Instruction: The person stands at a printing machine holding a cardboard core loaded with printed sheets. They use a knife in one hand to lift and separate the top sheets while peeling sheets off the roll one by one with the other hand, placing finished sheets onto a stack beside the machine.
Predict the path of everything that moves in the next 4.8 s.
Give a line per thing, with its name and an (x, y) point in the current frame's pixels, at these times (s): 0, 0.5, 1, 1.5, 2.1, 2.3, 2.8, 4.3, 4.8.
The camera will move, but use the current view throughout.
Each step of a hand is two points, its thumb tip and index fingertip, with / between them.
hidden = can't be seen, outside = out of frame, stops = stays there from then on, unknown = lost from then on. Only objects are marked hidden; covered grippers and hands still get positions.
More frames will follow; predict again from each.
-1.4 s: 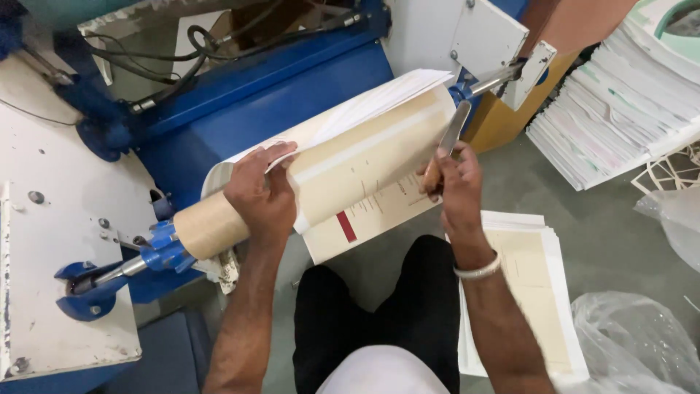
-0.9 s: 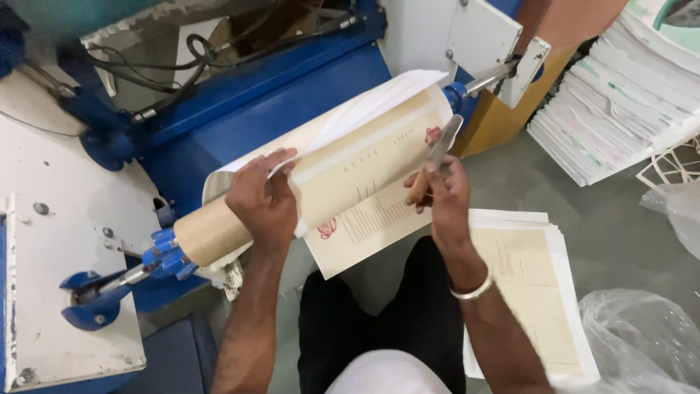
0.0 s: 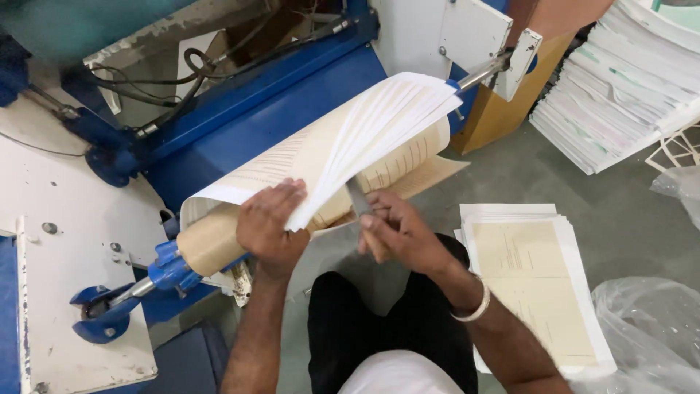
wooden-handled knife: (365, 217) (355, 234) (351, 233) (349, 233) (350, 229) (414, 163) (403, 174) (392, 178) (384, 183)
left hand: (296, 203)/(302, 189) (294, 206)/(299, 190) (302, 201)/(297, 189) (285, 199)/(296, 187) (302, 199)/(301, 188) (274, 172)/(276, 158) (274, 178)/(277, 165) (275, 186)/(279, 174) (276, 189)/(283, 176)
right hand: (365, 211)/(359, 207) (353, 235)/(345, 228) (356, 225)/(345, 219) (359, 221)/(352, 217) (355, 229)/(346, 222) (407, 173)/(405, 169) (396, 184)/(392, 175) (388, 185)/(384, 182) (382, 191)/(377, 182)

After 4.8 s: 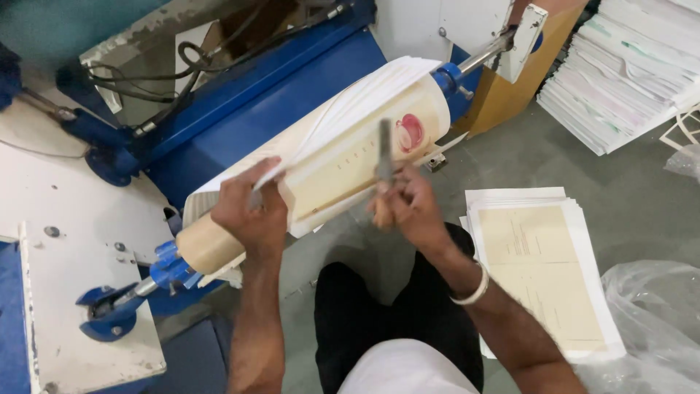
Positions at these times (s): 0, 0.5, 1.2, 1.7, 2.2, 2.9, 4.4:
wooden-handled knife: (384, 173) (387, 175) (427, 144) (427, 134) (425, 147) (355, 221) (349, 224)
bundle of cream printed sheets: (330, 140) (329, 143) (323, 151) (321, 144) (321, 152) (323, 142) (322, 137)
left hand: (273, 183)/(279, 168) (275, 184)/(279, 169) (269, 184)/(274, 169) (270, 175)/(274, 158) (269, 182)/(274, 166) (282, 203)/(292, 188) (289, 195)/(291, 182)
right hand: (382, 181)/(377, 172) (383, 183)/(378, 175) (416, 148)/(413, 143) (410, 146)/(407, 139) (409, 152)/(406, 146) (354, 219)/(346, 214) (353, 214)/(343, 202)

